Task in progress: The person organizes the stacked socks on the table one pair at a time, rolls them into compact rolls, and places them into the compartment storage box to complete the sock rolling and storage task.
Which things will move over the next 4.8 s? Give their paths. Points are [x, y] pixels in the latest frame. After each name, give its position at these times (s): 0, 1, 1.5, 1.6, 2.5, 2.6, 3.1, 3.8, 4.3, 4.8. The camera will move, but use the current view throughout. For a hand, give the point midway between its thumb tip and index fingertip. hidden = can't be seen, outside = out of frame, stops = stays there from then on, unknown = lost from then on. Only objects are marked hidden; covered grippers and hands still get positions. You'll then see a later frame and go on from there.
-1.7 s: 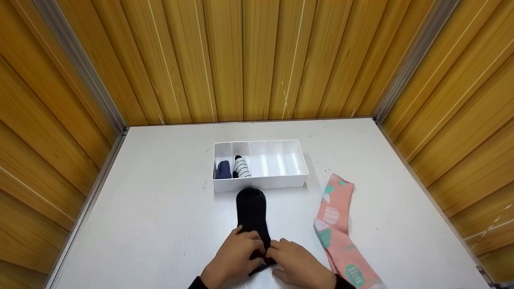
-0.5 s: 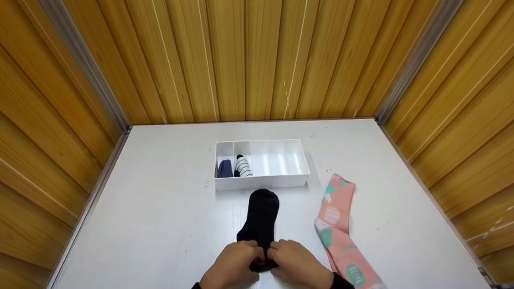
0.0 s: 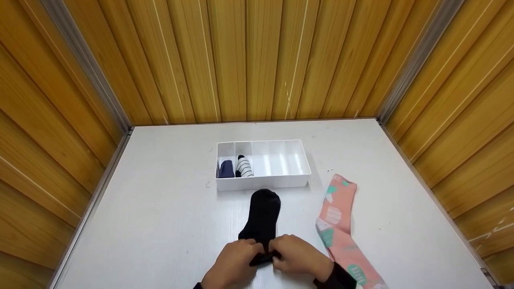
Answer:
left hand: [262, 264] [263, 254] [260, 255] [260, 255] [263, 254] [263, 254] [263, 255] [266, 252] stops

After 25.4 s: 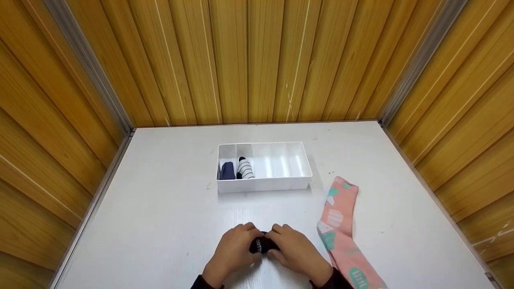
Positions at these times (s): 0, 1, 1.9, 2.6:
black pair of socks: [264, 244] [261, 242] [261, 241] [263, 232]
left hand: [266, 248] [260, 224] [222, 172] [222, 173]

